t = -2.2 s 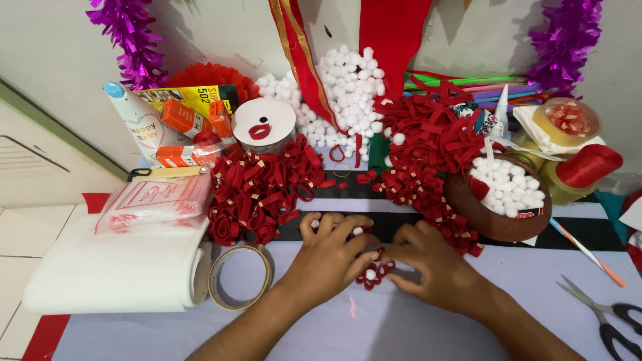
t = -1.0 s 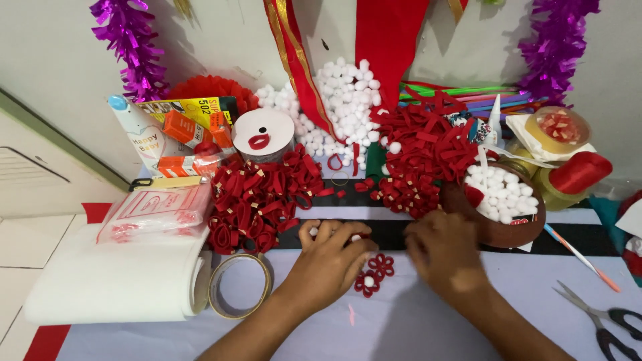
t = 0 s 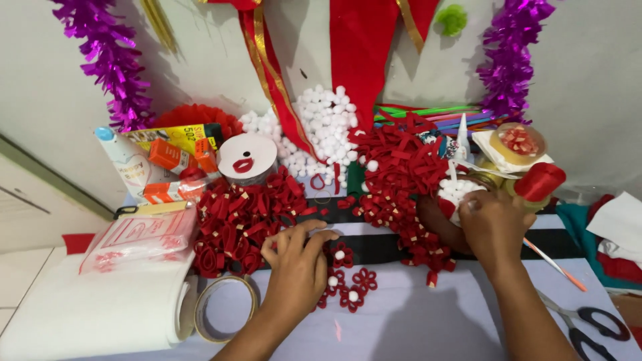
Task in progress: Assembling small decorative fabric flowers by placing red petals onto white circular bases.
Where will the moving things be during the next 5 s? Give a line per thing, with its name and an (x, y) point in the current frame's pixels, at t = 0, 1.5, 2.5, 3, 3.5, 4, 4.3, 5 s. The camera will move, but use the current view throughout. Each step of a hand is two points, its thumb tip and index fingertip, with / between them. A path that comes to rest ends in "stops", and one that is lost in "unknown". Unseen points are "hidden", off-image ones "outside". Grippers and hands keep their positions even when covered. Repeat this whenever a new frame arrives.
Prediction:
small white pom-pom: hidden (380, 243) (369, 279) stops
right hand: (473, 204)/(464, 204) (384, 247)/(377, 236) (369, 283)/(367, 281) (369, 286)/(364, 280) (370, 290)/(364, 286) (370, 285)/(365, 281) (370, 285)/(363, 279) (367, 295)/(356, 297)

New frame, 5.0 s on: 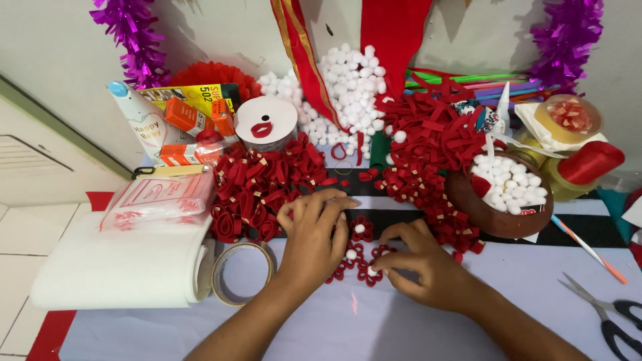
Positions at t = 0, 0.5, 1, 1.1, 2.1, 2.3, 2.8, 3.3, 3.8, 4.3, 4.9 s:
red fabric petal loop: hidden hidden hidden hidden hidden (429, 216) (398, 246) (369, 237) stops
left hand: (340, 216)/(357, 205) (333, 209)/(346, 195) (338, 214)/(346, 205) (349, 224)/(356, 218) (370, 244)/(377, 242) (370, 245)/(378, 242) (389, 257)/(386, 245) (361, 233)/(372, 228) (359, 230)/(370, 226) stops
right hand: (385, 270)/(374, 271) (382, 270)/(371, 270) (463, 188)/(461, 182) (468, 185)/(464, 181) (448, 204)/(448, 190) (431, 213)/(435, 206) (400, 251)/(399, 243) (398, 240)/(395, 234) (389, 229)/(393, 216) (392, 224)/(395, 223) (411, 231)/(410, 219)

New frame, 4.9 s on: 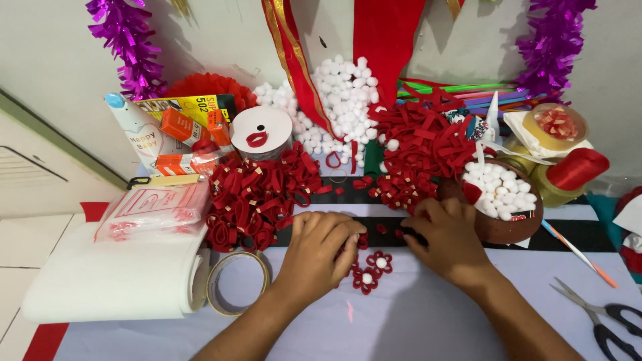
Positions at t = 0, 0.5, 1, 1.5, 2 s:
right hand: (406, 237)/(405, 224) (399, 242)/(400, 237) (399, 240)/(399, 233) (392, 225)/(394, 223) (395, 230)/(390, 225)

